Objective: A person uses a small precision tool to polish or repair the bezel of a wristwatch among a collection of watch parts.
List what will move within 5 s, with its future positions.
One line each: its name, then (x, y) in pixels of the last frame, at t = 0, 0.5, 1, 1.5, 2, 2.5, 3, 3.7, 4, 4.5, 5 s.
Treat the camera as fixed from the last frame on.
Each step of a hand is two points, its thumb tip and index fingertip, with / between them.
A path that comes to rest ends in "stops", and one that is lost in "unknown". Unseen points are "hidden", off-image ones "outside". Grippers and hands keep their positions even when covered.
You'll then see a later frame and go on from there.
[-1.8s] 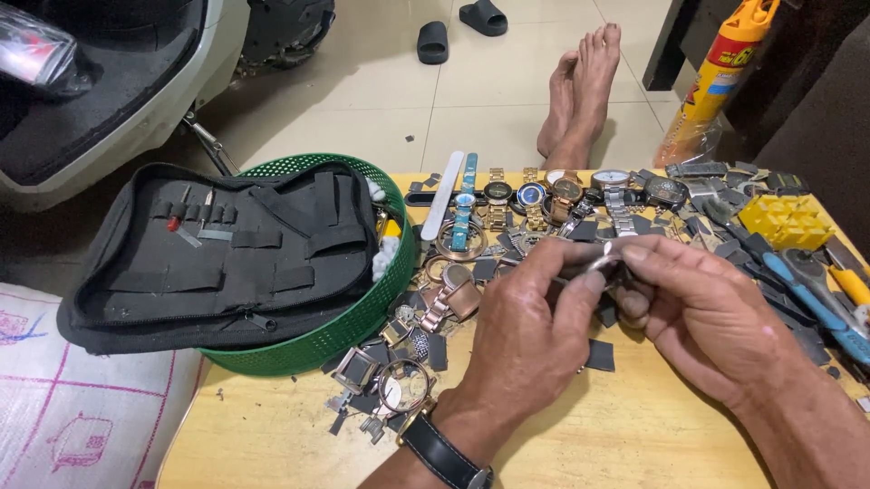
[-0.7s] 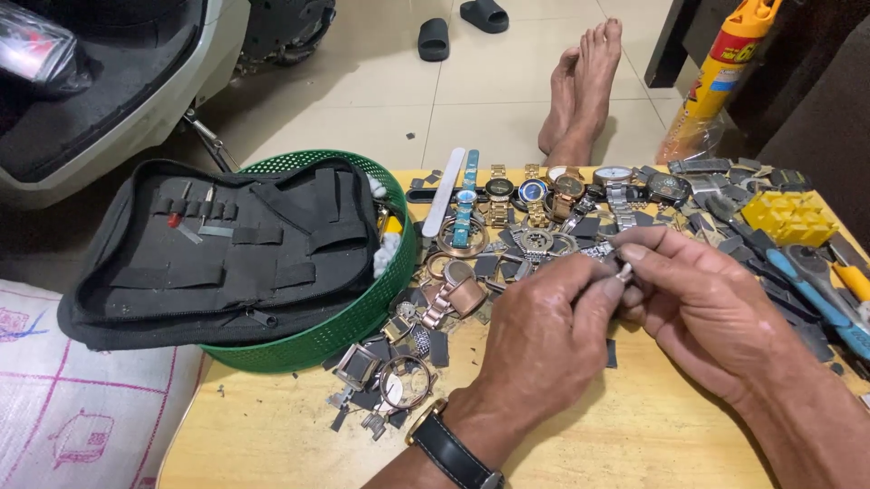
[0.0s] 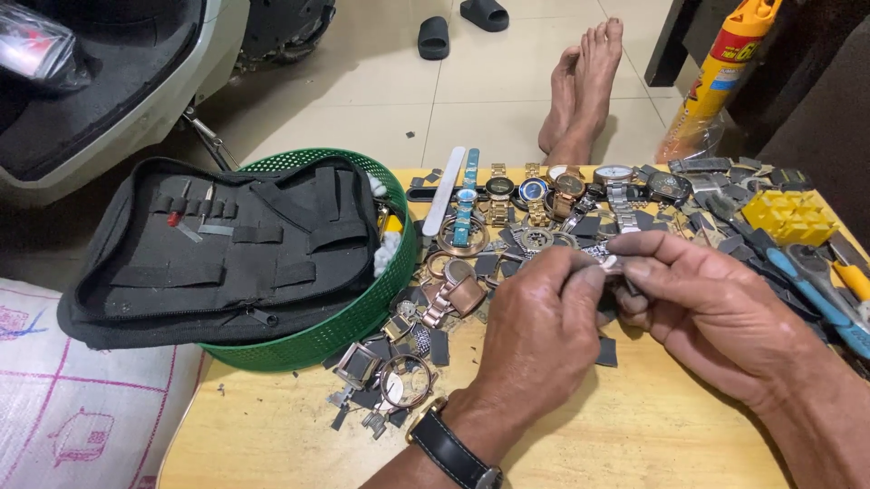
round metal watch case: (602, 268) (608, 267) (607, 266) (606, 264) (606, 269) (593, 265) (608, 280) (583, 280) (588, 286) (585, 266) (596, 275)
small dark sandpaper piece: (627, 283) (629, 278) hidden hidden hidden (634, 248) (631, 245) (609, 264) (609, 265) (634, 256) (612, 264)
left hand: (593, 277)/(600, 286) (597, 279)/(605, 289) (598, 278)/(607, 287) (601, 276)/(602, 295) (598, 283)/(600, 297) (589, 271)/(591, 275) (621, 290)/(623, 286) (595, 284)/(600, 274) (596, 287)/(613, 269) (604, 271)/(598, 280) (592, 295)/(616, 273)
right hand: (637, 267)/(613, 245) (640, 257)/(622, 238) (640, 257)/(623, 238) (634, 259)/(629, 231) (633, 259)/(643, 234) (649, 254)/(645, 217) (656, 245)/(649, 232) (633, 264)/(610, 255) (629, 264)/(614, 266) (653, 252)/(624, 226) (633, 260)/(609, 242)

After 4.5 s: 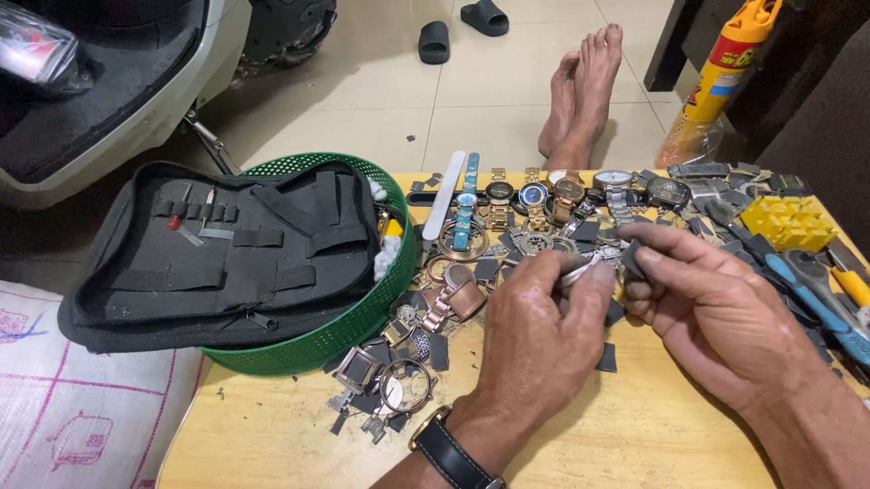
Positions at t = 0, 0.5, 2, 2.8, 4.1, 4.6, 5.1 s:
round metal watch case: (583, 270) (594, 279) (599, 282) (605, 287) (595, 281) (582, 276) (581, 274)
small dark sandpaper piece: (632, 259) (610, 268) (612, 263) (610, 263) (606, 266) (602, 266) (605, 275)
left hand: (602, 276)/(596, 284) (589, 299)/(614, 277) (599, 296)/(616, 286) (610, 299)/(622, 296) (598, 293)/(610, 291) (586, 283)/(600, 281) (589, 282)/(599, 286)
right hand: (650, 255)/(622, 230) (630, 264)/(607, 245) (629, 261)/(631, 249) (627, 266)/(610, 244) (620, 263)/(606, 232) (624, 268)/(613, 235) (630, 264)/(605, 250)

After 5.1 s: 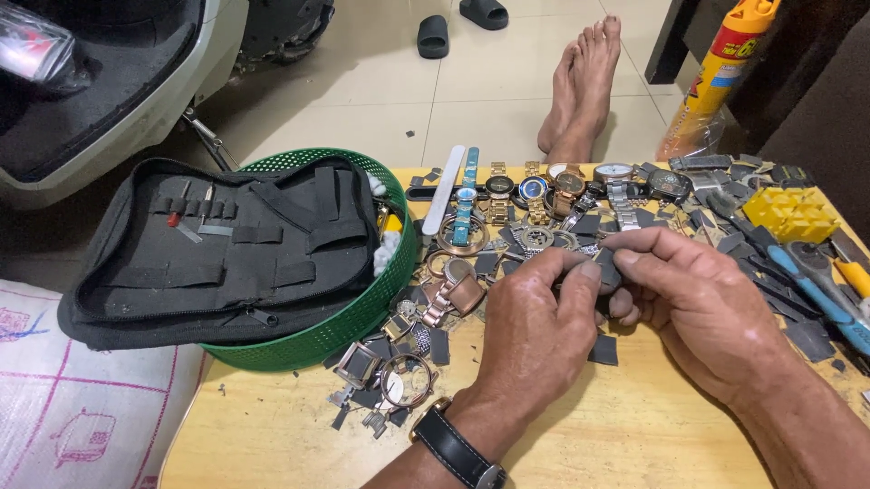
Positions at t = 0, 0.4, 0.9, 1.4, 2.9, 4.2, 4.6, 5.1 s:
left hand: (589, 277)/(600, 280) (588, 278)/(600, 283) (587, 278)/(588, 245) (588, 278)/(586, 259) (599, 286)/(616, 278) (582, 288)/(584, 248) (568, 270)/(576, 238) (586, 262)/(595, 255)
right hand: (631, 259)/(606, 245) (625, 257)/(611, 244) (629, 265)/(614, 243) (630, 262)/(624, 236) (627, 256)/(599, 243) (624, 262)/(603, 246) (617, 276)/(602, 285) (630, 263)/(616, 272)

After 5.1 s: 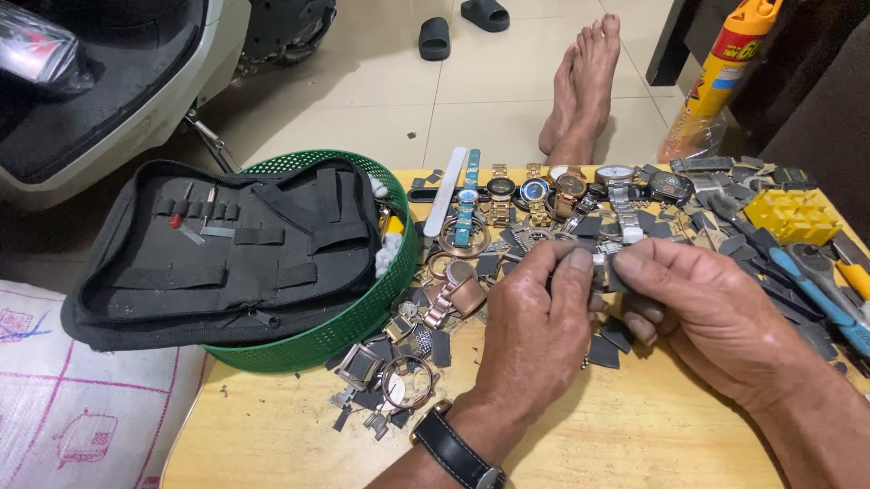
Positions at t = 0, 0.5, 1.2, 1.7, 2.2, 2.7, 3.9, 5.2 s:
round metal watch case: (595, 262) (595, 258) (601, 263) (606, 267) (605, 260) (614, 274) (616, 267) (606, 269)
small dark sandpaper piece: (616, 276) (613, 282) (626, 283) (646, 279) (636, 281) (648, 292) (645, 267) (624, 272)
left hand: (586, 263)/(595, 256) (580, 257)/(598, 254) (586, 260)/(599, 247) (583, 271)/(599, 237) (576, 253)/(597, 274) (596, 271)/(611, 298) (599, 263)/(617, 283) (600, 269)/(609, 289)
right hand: (630, 264)/(617, 273) (628, 269)/(618, 284) (636, 260)/(618, 282) (648, 248)/(646, 287) (640, 255)/(597, 271) (654, 264)/(622, 269) (650, 244)/(627, 270) (632, 245)/(608, 270)

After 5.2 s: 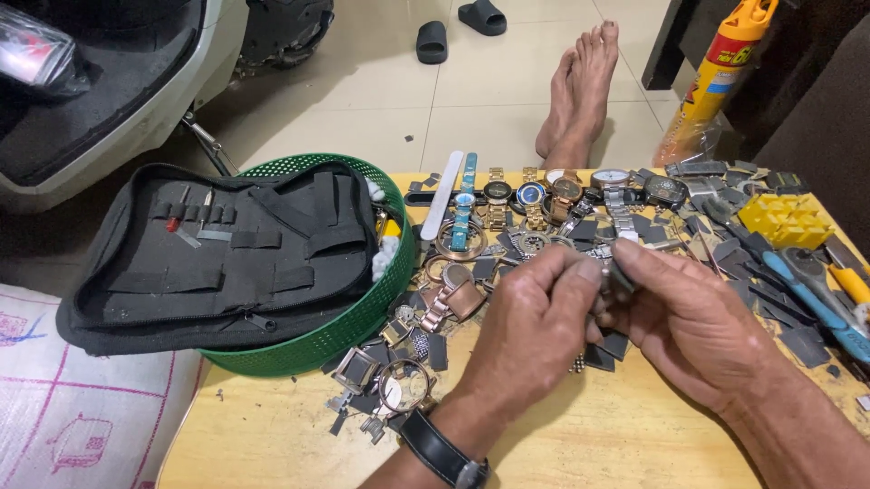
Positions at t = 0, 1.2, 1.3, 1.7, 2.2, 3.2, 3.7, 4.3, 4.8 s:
small dark sandpaper piece: (620, 276) (611, 272) (611, 272) (603, 278) (605, 278) (607, 280) (604, 263) (585, 256) (623, 254)
left hand: (596, 273)/(605, 293) (610, 301)/(621, 304) (611, 303)/(622, 311) (606, 295)/(617, 287) (604, 298)/(618, 295) (606, 298)/(620, 292) (610, 298)/(620, 297) (584, 288)/(598, 278) (584, 285)/(595, 268)
right hand: (628, 249)/(605, 274) (619, 252)/(603, 269) (618, 251)/(604, 270) (611, 262)/(593, 266) (610, 263)/(591, 268) (616, 263)/(593, 260) (619, 254)/(626, 236) (598, 279)/(596, 257) (626, 271)/(633, 270)

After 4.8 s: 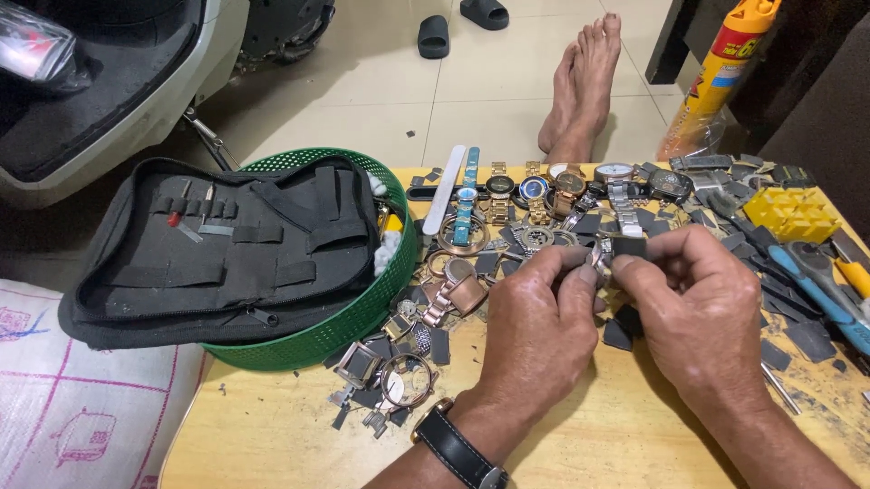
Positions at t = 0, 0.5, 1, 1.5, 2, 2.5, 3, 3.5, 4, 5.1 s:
round metal watch case: (598, 259) (598, 261) (598, 263) (594, 264) (595, 266) (590, 267) (578, 258) (585, 263) stops
small dark sandpaper piece: (628, 249) (602, 245) (617, 240) (609, 245) (618, 251) (619, 248) (609, 257) (615, 255) (612, 256) (622, 253)
left hand: (588, 278)/(600, 262) (587, 280)/(604, 266) (588, 278)/(600, 261) (588, 273)/(595, 256) (590, 276)/(601, 256) (590, 284)/(574, 238) (575, 273)/(559, 226) (578, 279)/(566, 231) (579, 285)/(566, 234) (585, 281)/(580, 245)
right hand: (631, 265)/(638, 264) (607, 273)/(612, 251) (622, 263)/(614, 250) (616, 271)/(606, 256) (621, 267)/(612, 280) (617, 261)/(609, 287) (610, 268)/(610, 297) (612, 267)/(607, 293) (610, 270)/(606, 292) (623, 265)/(615, 285)

